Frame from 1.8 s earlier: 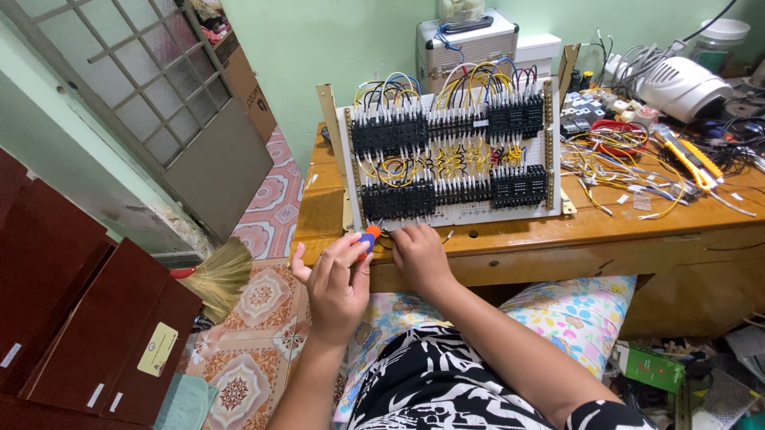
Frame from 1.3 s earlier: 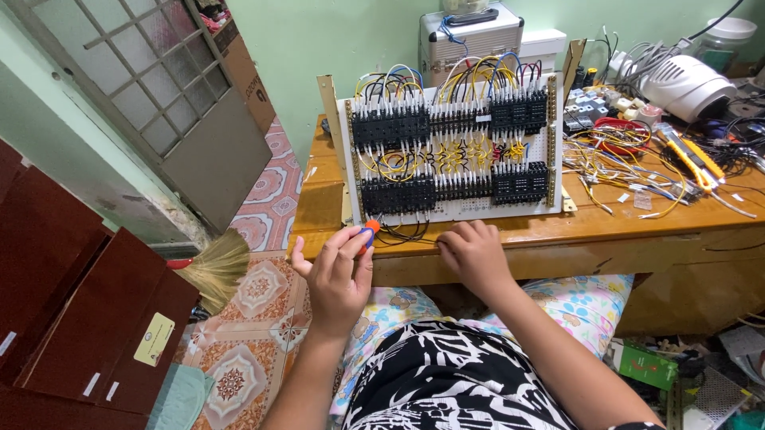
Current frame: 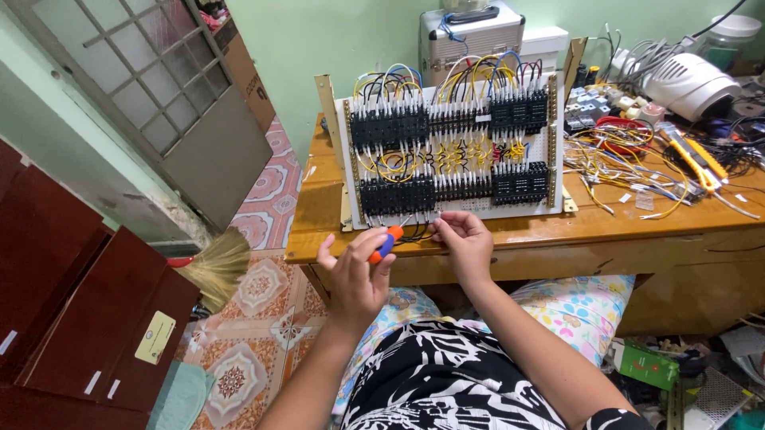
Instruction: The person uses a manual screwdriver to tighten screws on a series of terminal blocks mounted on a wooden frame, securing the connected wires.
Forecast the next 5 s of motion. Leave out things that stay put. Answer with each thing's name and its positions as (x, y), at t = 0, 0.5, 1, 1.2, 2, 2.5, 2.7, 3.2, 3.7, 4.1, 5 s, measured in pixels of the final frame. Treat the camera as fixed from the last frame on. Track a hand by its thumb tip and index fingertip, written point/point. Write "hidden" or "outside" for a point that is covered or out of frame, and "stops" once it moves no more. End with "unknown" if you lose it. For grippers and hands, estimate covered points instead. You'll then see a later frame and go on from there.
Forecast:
orange and blue screwdriver: (391, 238) (399, 229) (407, 221) (411, 229) (407, 225) (414, 233) (412, 227) (409, 222) (400, 224) (368, 215) (312, 263)
short black wire with white ends: (424, 236) (424, 236) (432, 236) (427, 239) (431, 243) (427, 242) (429, 242) (427, 240) (423, 237) (407, 245) (404, 243)
left hand: (394, 257)/(385, 238) (403, 244)/(412, 219) (417, 243)/(422, 220) (420, 239)/(415, 216) (414, 238)/(409, 214) (411, 236)/(417, 204) (418, 241)/(416, 204) (411, 230)/(403, 201) (411, 230)/(388, 190) (368, 226)/(358, 213) (296, 273)/(292, 264)
right hand: (436, 222)/(442, 212) (438, 219)/(437, 214) (440, 220)/(439, 215) (430, 228)/(431, 222) (431, 233)/(423, 225) (430, 229)/(430, 223) (430, 231)/(432, 226) (431, 227)/(430, 223) (426, 223)/(427, 217) (414, 228)/(415, 222) (416, 225)/(419, 224)

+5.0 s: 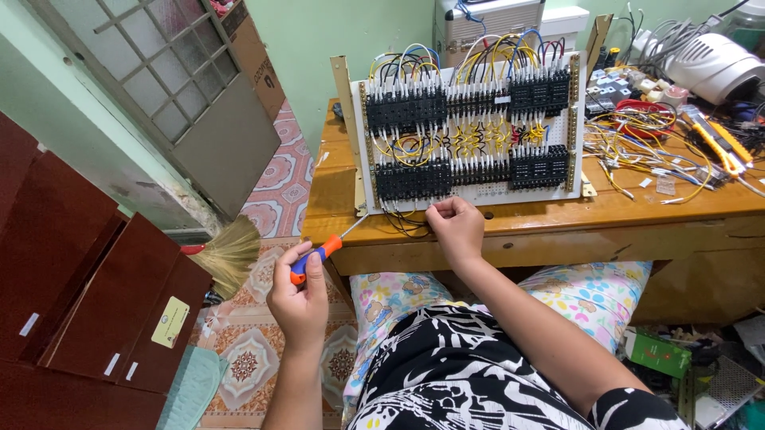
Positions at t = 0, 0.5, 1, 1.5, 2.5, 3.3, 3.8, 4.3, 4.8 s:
orange and blue screwdriver: (327, 248) (337, 254) (345, 253) (353, 253) (360, 254) (403, 216) (425, 227) (427, 226) (431, 213)
left hand: (312, 258)/(308, 249) (322, 265)/(318, 254) (330, 266)/(327, 255) (341, 270)/(335, 260) (350, 271)/(343, 261) (403, 227)/(389, 216) (429, 235)/(431, 209) (431, 233)/(438, 217) (434, 236)/(440, 220)

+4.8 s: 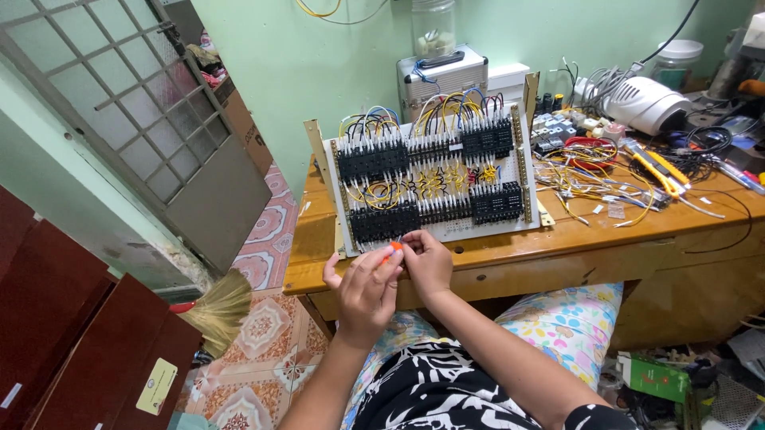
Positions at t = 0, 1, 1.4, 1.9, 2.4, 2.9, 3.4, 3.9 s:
left hand: (399, 270)/(401, 254) (398, 266)/(398, 247) (399, 267)/(399, 250) (398, 266)/(392, 247) stops

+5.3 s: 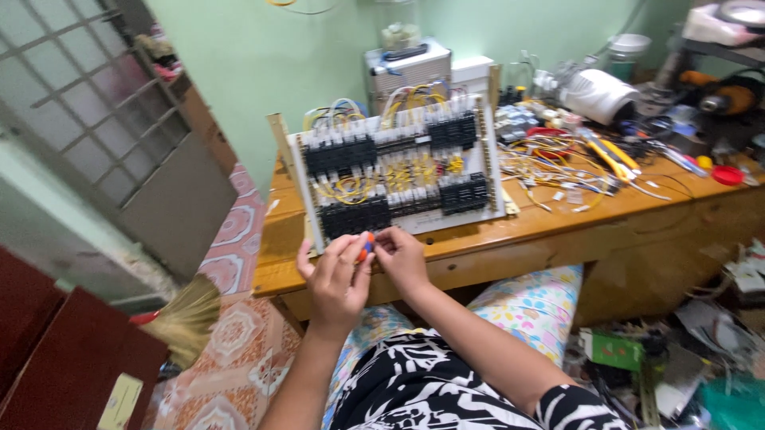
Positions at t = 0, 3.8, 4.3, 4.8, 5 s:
orange and blue screwdriver: (368, 244) hidden hidden (492, 360) (391, 282)
short dark jumper wire with white ends: hidden (528, 182) (540, 146) (504, 184) (436, 231)
right hand: (376, 247)/(375, 240) (525, 188)/(524, 182) (541, 146)/(542, 136) (506, 156)/(507, 152) (431, 214)/(430, 211)

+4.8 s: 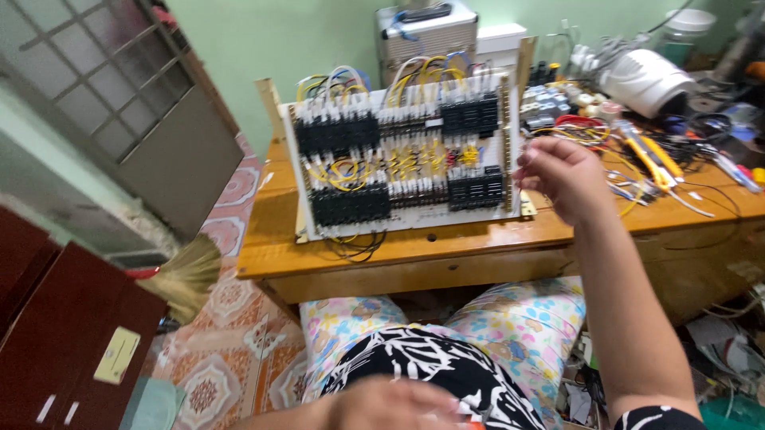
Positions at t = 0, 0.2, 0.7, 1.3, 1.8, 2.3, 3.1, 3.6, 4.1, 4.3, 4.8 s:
orange and blue screwdriver: (473, 425) (367, 309) (316, 251) (322, 248) (319, 254) (319, 254) (326, 243) (298, 254) (269, 275) stops
short dark jumper wire with white ends: (518, 189) (433, 237) (352, 247) stops
left hand: outside/(442, 426) (353, 344)/(334, 326) (321, 272)/(311, 260) (337, 264)/(335, 254) (328, 264)/(312, 238) (328, 264)/(313, 243) (342, 261)/(330, 249) (298, 265)/(288, 265) (258, 286)/(252, 289) stops
right hand: (524, 156)/(525, 151) (429, 217)/(428, 213) (355, 242)/(354, 235) (353, 250)/(350, 245) (353, 253)/(349, 250) (353, 251)/(350, 248) (353, 252)/(348, 246) (355, 249)/(353, 241) stops

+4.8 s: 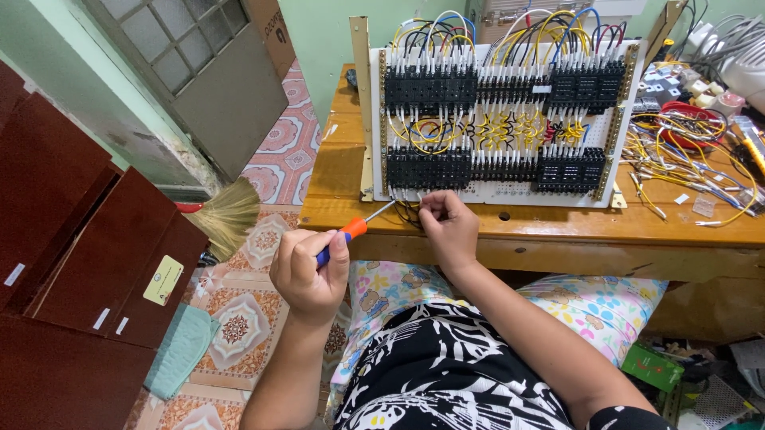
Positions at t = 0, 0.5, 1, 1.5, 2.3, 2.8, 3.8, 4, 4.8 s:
orange and blue screwdriver: (353, 229) (348, 233) (371, 230) (381, 226) (378, 229) (381, 230) stops
left hand: (338, 236)/(331, 239) (332, 237)/(326, 241) (361, 234)/(354, 238) (373, 233)/(365, 234) (367, 234)/(360, 234) (371, 235)/(364, 235) stops

